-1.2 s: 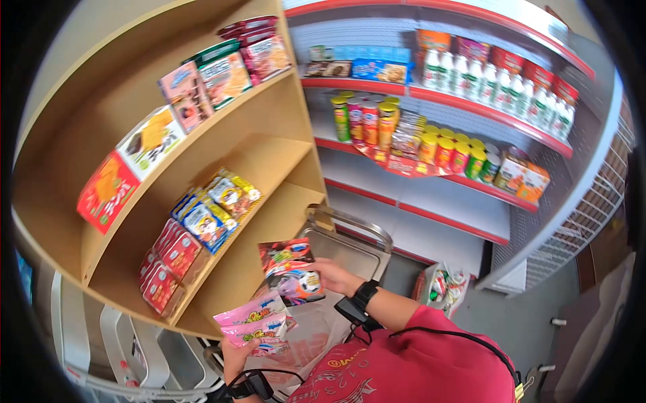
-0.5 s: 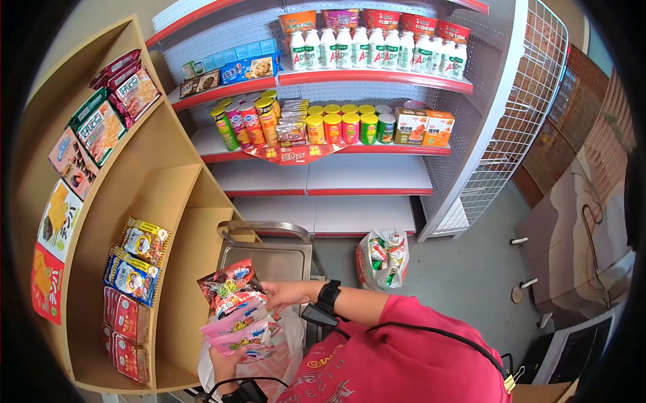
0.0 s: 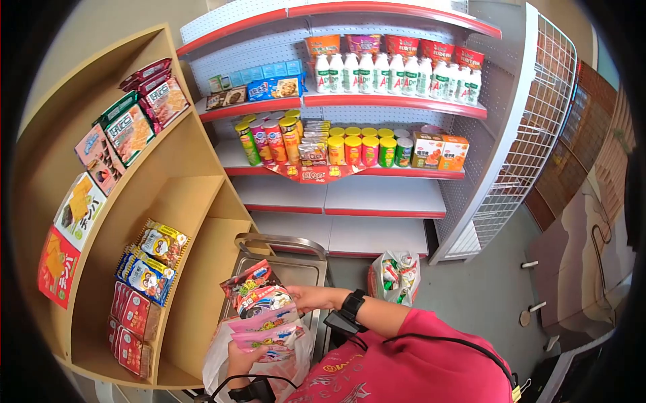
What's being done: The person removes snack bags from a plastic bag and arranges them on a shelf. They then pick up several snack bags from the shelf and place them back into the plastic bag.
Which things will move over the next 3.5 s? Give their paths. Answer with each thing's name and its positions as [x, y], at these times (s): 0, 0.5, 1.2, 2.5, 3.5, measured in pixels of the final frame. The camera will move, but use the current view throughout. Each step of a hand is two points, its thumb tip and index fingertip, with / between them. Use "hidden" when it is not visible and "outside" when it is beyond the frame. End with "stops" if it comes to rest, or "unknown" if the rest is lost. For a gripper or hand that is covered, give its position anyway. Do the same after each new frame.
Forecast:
bunch of black and red snack bags: [257, 288] [242, 288] [310, 183] [234, 205] [209, 203]
bunch of pink snack bags: [266, 331] [263, 334] [255, 341] [232, 388] [231, 358]
left hand: [268, 348]/[257, 332] [263, 350]/[253, 338] [257, 357]/[246, 345] [242, 400]/[229, 393] [238, 367]/[229, 365]
right hand: [288, 310]/[271, 298] [273, 299]/[263, 293] [325, 211]/[325, 196] [257, 222]/[251, 217] [224, 217]/[222, 212]

